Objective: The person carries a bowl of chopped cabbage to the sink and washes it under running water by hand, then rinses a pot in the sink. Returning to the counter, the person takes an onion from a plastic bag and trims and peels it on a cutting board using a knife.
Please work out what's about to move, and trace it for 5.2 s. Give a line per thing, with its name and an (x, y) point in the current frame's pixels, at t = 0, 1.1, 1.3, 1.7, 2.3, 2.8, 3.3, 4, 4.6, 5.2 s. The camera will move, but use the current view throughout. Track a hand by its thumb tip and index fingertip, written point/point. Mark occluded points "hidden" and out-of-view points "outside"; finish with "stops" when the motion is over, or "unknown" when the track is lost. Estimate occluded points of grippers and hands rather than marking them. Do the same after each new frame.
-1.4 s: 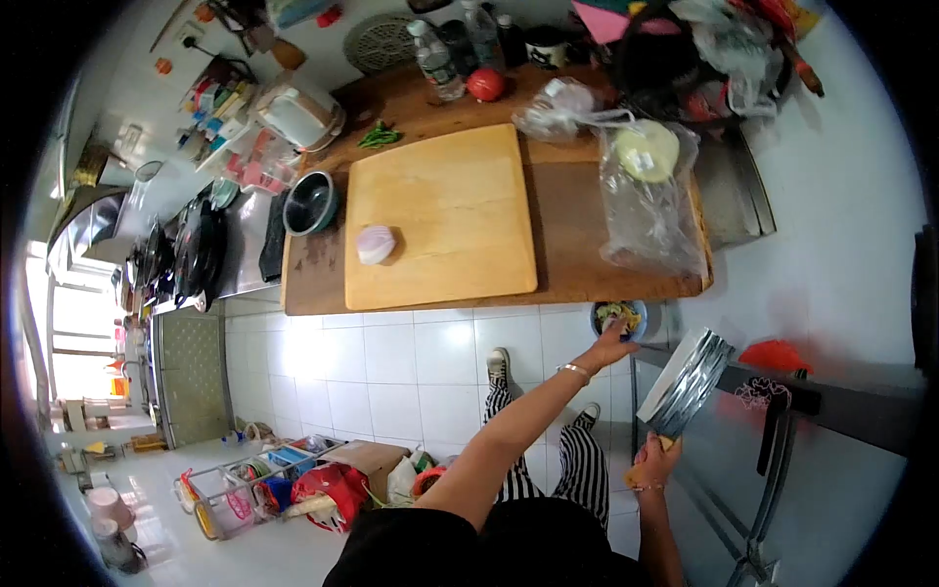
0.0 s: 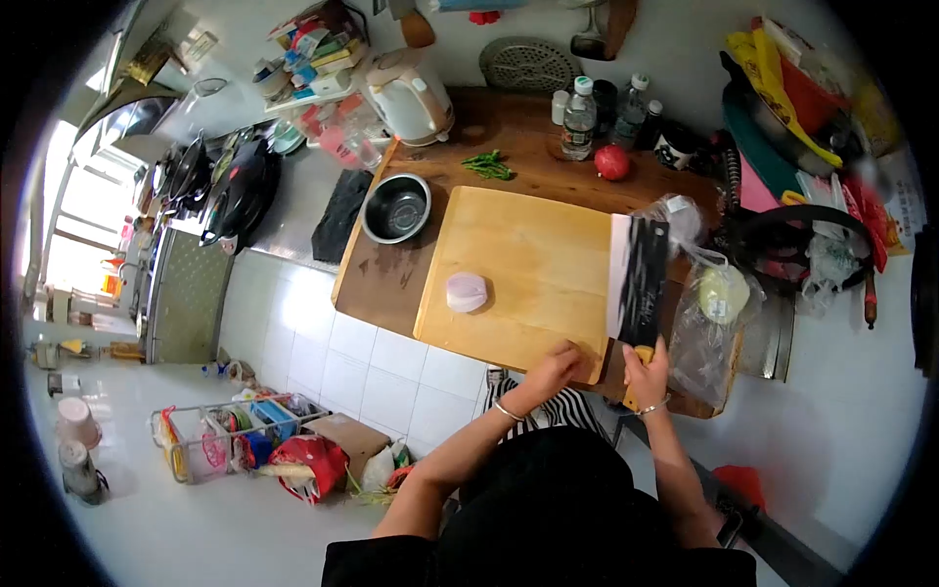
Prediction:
peeled red onion: (467, 292) (458, 271) (475, 275) (495, 290) (497, 290) (500, 292) (505, 284) stops
steel cleaver with wooden handle: (638, 286) (516, 269) (516, 269) (522, 265) (522, 262) (522, 263) (505, 258) (508, 262) (513, 258) (556, 239)
left hand: (572, 369)/(585, 355) (457, 281)/(451, 259) (465, 287)/(465, 267) (493, 306)/(493, 289) (477, 327)/(474, 304) (498, 312)/(500, 278) (509, 292)/(493, 263) (507, 296)/(506, 277) (507, 296)/(506, 276) (513, 303)/(505, 264)
right hand: (629, 347)/(637, 342) (543, 323)/(558, 316) (543, 324)/(556, 318) (548, 320)/(562, 309) (548, 318)/(562, 307) (549, 320)/(564, 308) (544, 305)/(556, 295) (545, 314)/(562, 304) (549, 310)/(564, 299) (584, 286)/(585, 293)

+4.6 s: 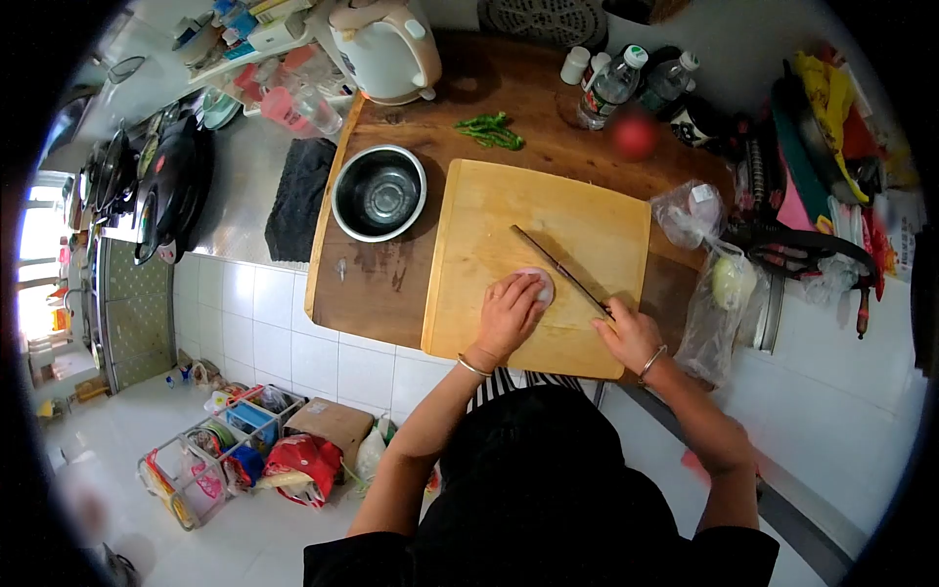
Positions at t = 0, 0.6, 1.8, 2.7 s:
peeled red onion: (534, 288) (539, 290) (405, 334) (167, 355)
steel cleaver with wooden handle: (562, 273) (607, 248) (568, 285) hidden
left hand: (541, 306)/(540, 284) (548, 313)/(541, 272) (360, 334)/(392, 317) (153, 370)/(155, 348)
right hand: (594, 325)/(609, 311) (626, 293)/(624, 297) (435, 309)/(405, 301) (150, 338)/(152, 338)

